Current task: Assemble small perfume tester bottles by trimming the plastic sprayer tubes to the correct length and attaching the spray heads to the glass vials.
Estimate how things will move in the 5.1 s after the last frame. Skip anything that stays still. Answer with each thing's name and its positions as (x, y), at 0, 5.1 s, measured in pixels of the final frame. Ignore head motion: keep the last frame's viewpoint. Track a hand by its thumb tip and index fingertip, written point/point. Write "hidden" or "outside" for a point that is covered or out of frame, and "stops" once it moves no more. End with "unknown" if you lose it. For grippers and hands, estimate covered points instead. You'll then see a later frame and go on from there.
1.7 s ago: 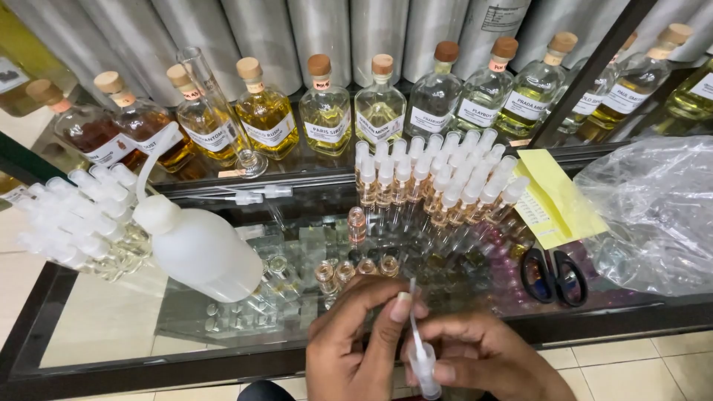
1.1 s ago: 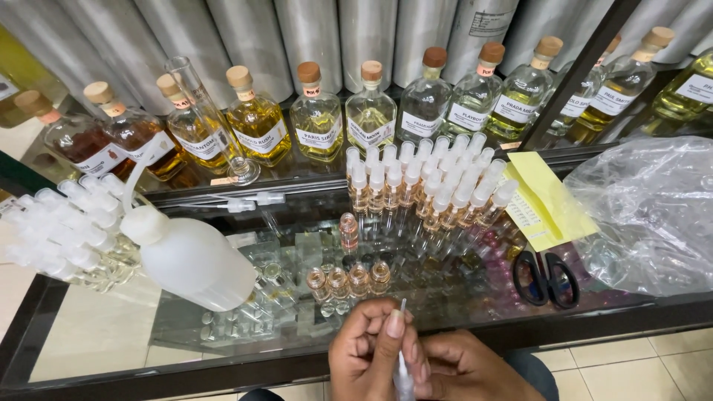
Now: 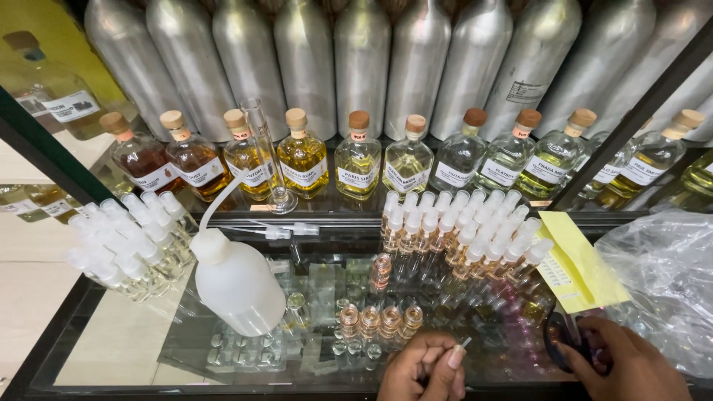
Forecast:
white spray head with tube: (461, 346) (465, 366)
black-handled scissors: (572, 329) (567, 346)
left hand: (460, 353)/(461, 352) (459, 375)/(458, 377)
right hand: (559, 354)/(583, 324) (598, 342)/(599, 327)

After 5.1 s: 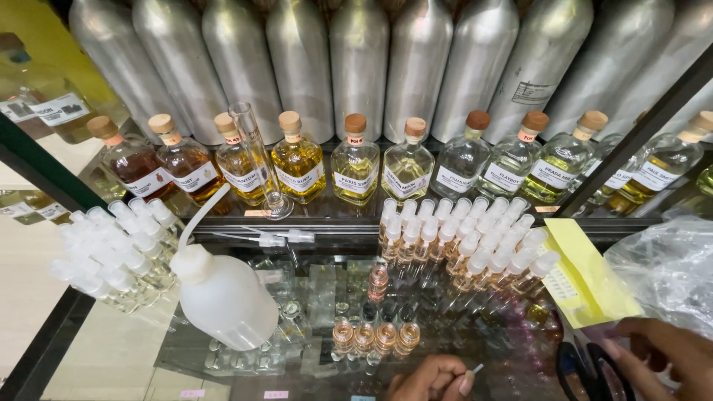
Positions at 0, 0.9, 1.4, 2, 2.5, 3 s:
white spray head with tube: (475, 371) (474, 364) (478, 367) (489, 346) stops
black-handled scissors: (579, 351) (591, 357) (609, 359) (632, 361) (583, 339) (566, 314)
capped glass tester spray bottle: (534, 275) (534, 275) (529, 303) (521, 345) (521, 345) (513, 340)
left hand: (469, 380)/(468, 382) (469, 374)/(467, 377) (474, 373)/(473, 381) (484, 356)/(486, 365) stops
right hand: (611, 346)/(612, 331) (604, 399)/(604, 343) unknown

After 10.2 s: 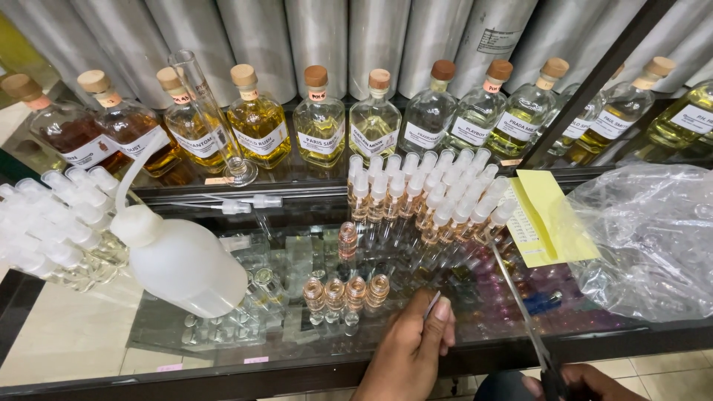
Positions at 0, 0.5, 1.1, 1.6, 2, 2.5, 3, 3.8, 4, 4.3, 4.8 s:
white spray head with tube: (432, 305) (436, 354) (449, 377) (494, 352) (475, 282) (393, 262) (321, 263) hidden hidden hidden hidden
black-handled scissors: hidden (538, 317) (455, 270) stops
left hand: (444, 303)/(450, 330) (440, 307)/(471, 319) (462, 382)/(504, 355) outside/(414, 325) (320, 329)/(290, 287) (309, 300)/(305, 262) (304, 302)/(303, 277) (293, 308)/(299, 292) (292, 308)/(299, 294) (295, 306)/(299, 294) (291, 307)/(293, 297)

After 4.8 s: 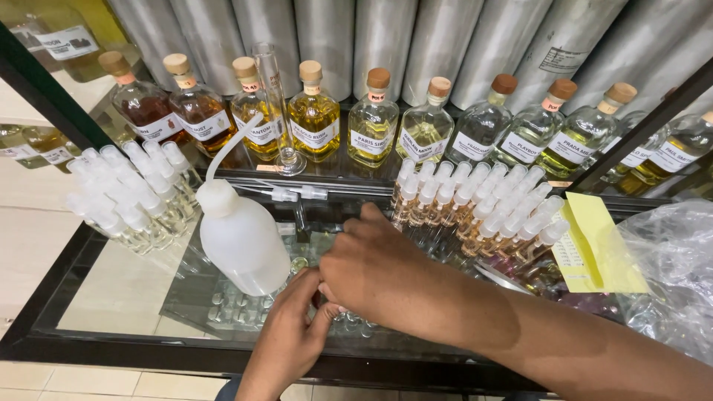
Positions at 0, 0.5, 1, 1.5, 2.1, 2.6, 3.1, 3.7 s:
right hand: (329, 305)/(359, 305) (352, 296)/(341, 286) (344, 308)/(366, 308) (353, 296)/(343, 286) (348, 300)/(358, 298) (348, 298)/(344, 283) (345, 304)/(347, 287) (348, 294)/(348, 293)

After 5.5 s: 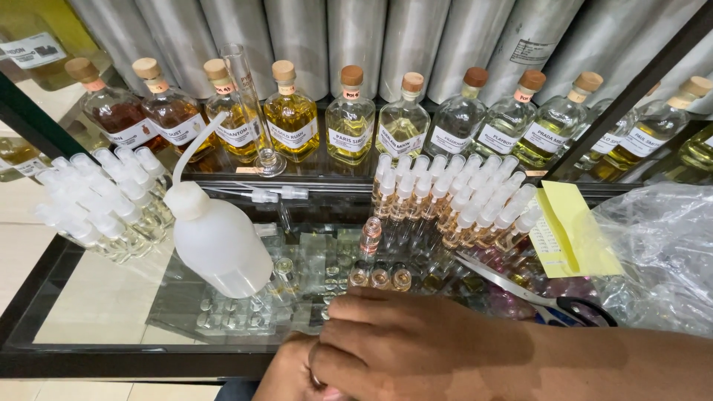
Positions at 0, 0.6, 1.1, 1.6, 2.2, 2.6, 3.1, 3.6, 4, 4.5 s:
white spray head with tube: hidden (412, 341) (410, 312) (434, 336) hidden hidden hidden (428, 275) (444, 226) (491, 200)
small glass vial of amber perfume: hidden (386, 359) (383, 337) (403, 348) hidden hidden hidden (387, 307) (382, 240) (508, 146)
left hand: (353, 371)/(331, 385) (438, 370)/(425, 369) (418, 345)/(409, 357) (442, 363)/(416, 365) (434, 355)/(419, 370) (417, 348)/(411, 372) (424, 335)/(419, 345) (448, 321)/(443, 290) (384, 275)/(373, 213) (308, 268)/(307, 240)
right hand: (321, 389)/(331, 367) (411, 375)/(376, 340) (396, 340)/(385, 307) (423, 367)/(405, 325) (391, 306)/(430, 286) (420, 293)/(474, 311) (411, 289)/(437, 290) (435, 295)/(390, 272) (445, 246)/(426, 221) (511, 194)/(483, 200)

